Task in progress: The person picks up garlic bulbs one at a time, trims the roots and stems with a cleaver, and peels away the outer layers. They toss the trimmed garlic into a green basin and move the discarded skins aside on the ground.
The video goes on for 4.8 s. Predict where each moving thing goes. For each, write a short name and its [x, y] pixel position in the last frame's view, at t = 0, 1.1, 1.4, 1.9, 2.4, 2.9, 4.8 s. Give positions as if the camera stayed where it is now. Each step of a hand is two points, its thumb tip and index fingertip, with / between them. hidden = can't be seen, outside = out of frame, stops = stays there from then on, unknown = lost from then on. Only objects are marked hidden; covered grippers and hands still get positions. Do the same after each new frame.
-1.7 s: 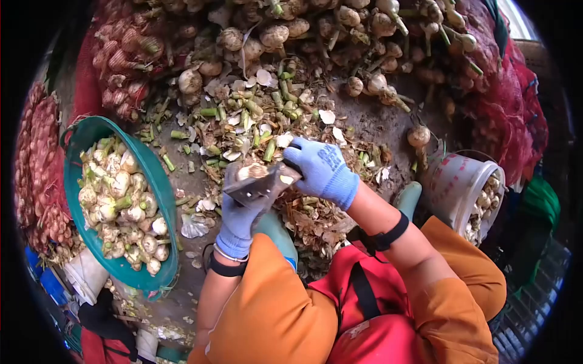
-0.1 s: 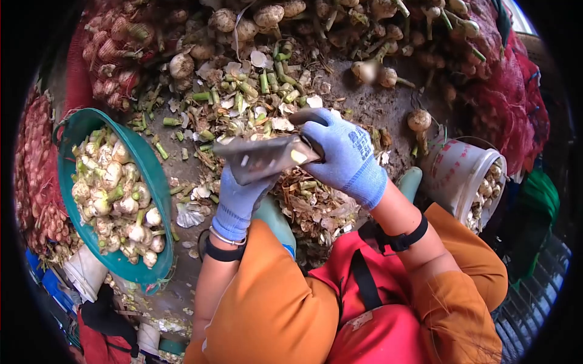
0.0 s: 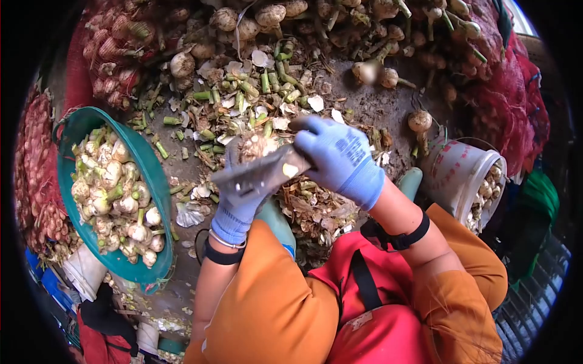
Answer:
cleaver: [262, 173] [336, 89] [334, 73] [263, 187] [304, 117] [324, 134] [292, 150]
garlic bulb: [258, 148] [191, 166] hidden hidden hidden hidden hidden
garlic bulb: [363, 72] [363, 72] [329, 96] [258, 153] [275, 185] [249, 164] hidden
garlic bulb: [419, 121] [419, 121] [419, 121] [419, 121] [419, 121] [419, 121] [262, 182]
left hand: [279, 180]/[277, 149] [185, 169]/[189, 137] [149, 181]/[180, 129] [279, 185]/[265, 142] [278, 200]/[262, 165] [230, 166]/[224, 141] [240, 189]/[237, 160]
right hand: [301, 160]/[302, 143] [339, 115]/[338, 107] [351, 84]/[353, 76] [297, 166]/[296, 146] [318, 126]/[318, 121] [338, 139]/[342, 131] [305, 151]/[306, 139]

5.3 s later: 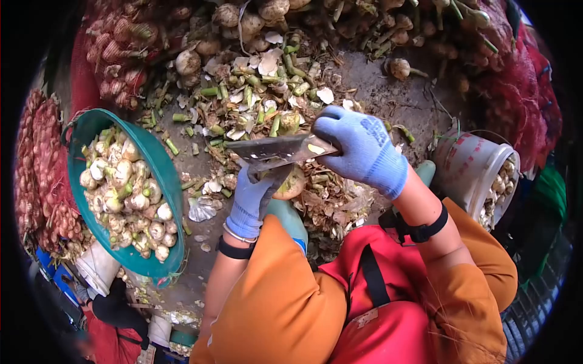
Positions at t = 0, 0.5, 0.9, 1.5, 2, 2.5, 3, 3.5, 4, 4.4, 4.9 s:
cleaver: [276, 151] [389, 74] [324, 99] [324, 89] [354, 78] [292, 156] [272, 153] [290, 122] [301, 102] [244, 63] [370, 65]
garlic bulb: [288, 182] [98, 238] hidden hidden hidden hidden hidden hidden hidden hidden hidden
garlic bulb: [399, 68] [399, 66] [275, 135] [285, 182] [154, 185] hidden hidden hidden hidden hidden hidden
garlic bulb: hidden hidden hidden hidden hidden [289, 96] [262, 140] [262, 164] [226, 156] [99, 212] hidden
pile of garlic skins and stems: [273, 123] [273, 123] [273, 123] [273, 123] [273, 123] [273, 123] [273, 123] [273, 123] [273, 123] [273, 123] [304, 144]
left hand: [276, 176]/[264, 143] [129, 174]/[145, 144] [300, 161]/[270, 124] [304, 191]/[279, 148] [145, 171]/[167, 152] [270, 144]/[282, 132] [279, 161]/[261, 136] [271, 181]/[260, 149] [216, 160]/[210, 136] [163, 98]/[177, 80] [292, 151]/[280, 122]
right hand: [325, 155]/[321, 135] [403, 73]/[405, 61] [306, 137]/[304, 129] [317, 118]/[318, 119] [356, 90]/[359, 86] [308, 158]/[308, 146] [311, 148]/[309, 130] [311, 130]/[310, 122] [311, 110]/[314, 101] [262, 83]/[266, 76] [369, 89]/[367, 77]

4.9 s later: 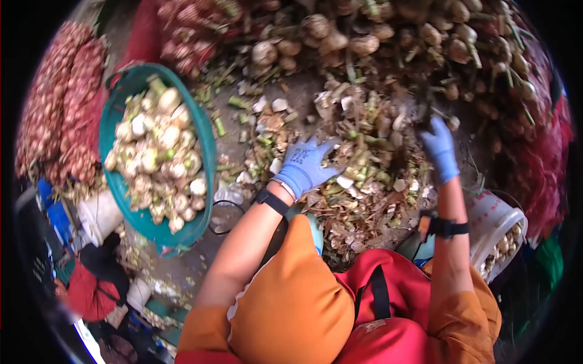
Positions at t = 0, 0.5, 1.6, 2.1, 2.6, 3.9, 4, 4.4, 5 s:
cleaver: [424, 109] [421, 100] hidden hidden hidden [358, 92] [346, 99] [316, 151] [347, 98]
garlic bulb: hidden hidden hidden hidden hidden [324, 103] [310, 101] [298, 141] [330, 170]
pile of garlic skins and stems: [351, 164] [327, 203] [301, 158] stops
left hand: [339, 167]/[335, 138] [268, 189]/[249, 168] [226, 340]/[221, 332] [214, 312]/[214, 303] [160, 320]/[143, 310] [130, 157]/[114, 152] [173, 152]/[160, 141] [311, 169]/[299, 142] [354, 187]/[316, 153]
right hand: [418, 131]/[419, 119] [422, 113]/[421, 113] unknown

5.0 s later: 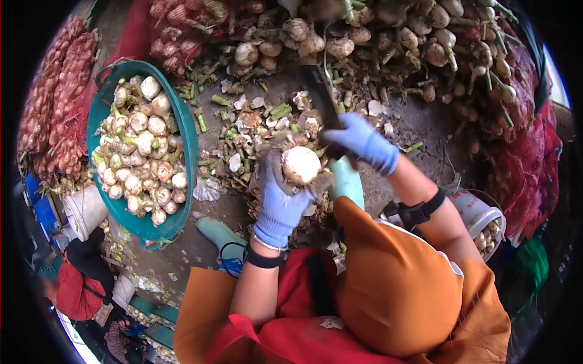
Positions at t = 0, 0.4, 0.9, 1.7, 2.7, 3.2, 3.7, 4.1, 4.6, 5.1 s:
cleaver: [321, 98] [330, 104] [307, 134] [281, 207] [255, 142] [261, 190] [288, 100] [288, 104] [306, 147] [308, 125]
garlic bulb: [301, 165] [196, 176] hidden hidden hidden hidden hidden hidden hidden hidden
garlic bulb: hidden hidden [291, 149] [280, 177] hidden hidden hidden hidden hidden hidden
garlic bulb: hidden hidden hidden [277, 99] [260, 115] [261, 164] [269, 160] [117, 218] hidden hidden
garlic bulb: hidden hidden hidden [317, 82] [317, 82] [317, 82] [317, 82] [295, 120] [274, 160] [296, 190]
left hand: [323, 180]/[288, 149] [178, 183]/[189, 153] [304, 165]/[279, 136] [309, 196]/[279, 167] [222, 164]/[239, 150] [285, 185]/[264, 157] [291, 169]/[256, 140] [143, 213]/[150, 186] [283, 169]/[260, 149] [319, 198]/[288, 168]
right hand: [320, 137]/[321, 140] [336, 109]/[338, 102] [312, 152]/[302, 135] [318, 184]/[311, 166] [272, 156]/[274, 149] [298, 170]/[293, 154] [292, 141]/[291, 142] [298, 120]/[296, 106] [303, 160]/[307, 147] [318, 130]/[316, 126]

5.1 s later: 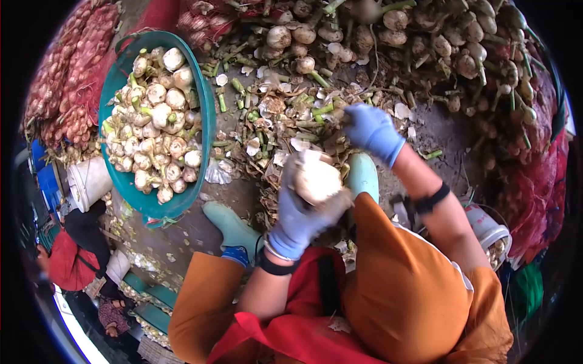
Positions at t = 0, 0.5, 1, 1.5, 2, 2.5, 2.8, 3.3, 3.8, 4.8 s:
cleaver: [335, 116] [305, 112] [292, 123] [311, 123] [320, 84] [326, 64] [299, 103] [283, 195] [312, 121] [340, 38]
garlic bulb: [318, 181] [207, 157] hidden hidden hidden hidden hidden hidden hidden hidden
garlic bulb: [305, 65] [305, 65] [271, 136] [297, 166] [170, 165] hidden hidden hidden hidden hidden
garlic bulb: hidden hidden hidden hidden hidden hidden [274, 146] [283, 159] [283, 168] hidden
left hand: [348, 191]/[318, 156] [194, 149]/[195, 136] [280, 144]/[269, 127] [323, 173]/[296, 147] [148, 179]/[161, 137] [279, 142]/[286, 129] [291, 158]/[264, 136] [308, 177]/[294, 154] [286, 173]/[273, 150] [166, 151]/[183, 120]
right hand: [346, 123]/[344, 119] [332, 117]/[337, 114] [304, 156]/[311, 149] [333, 135]/[336, 127] [338, 89]/[341, 85] [342, 81]/[345, 69] [299, 145]/[305, 145] [317, 168]/[315, 149] [325, 127]/[328, 124] [363, 59]/[365, 46]

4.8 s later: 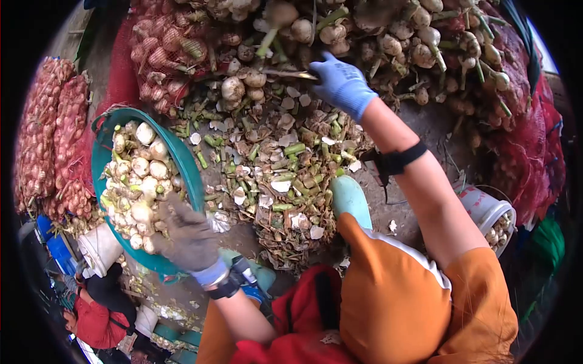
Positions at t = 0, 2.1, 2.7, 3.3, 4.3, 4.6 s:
cleaver: [287, 74] [267, 141] [252, 145] [268, 222] [289, 214] [269, 240]
garlic bulb: hidden [291, 114] [291, 114] [291, 114] [266, 188] [265, 204]
left hand: [161, 228]/[167, 197] [290, 214]/[257, 185] [262, 191]/[246, 172] [306, 225]/[294, 200] [276, 198]/[265, 182] [267, 216]/[270, 198]
right hand: [314, 88]/[313, 73] [281, 185]/[278, 179] [279, 162]/[282, 157] [301, 189]/[298, 176] [299, 218]/[300, 206] [298, 211]/[295, 198]

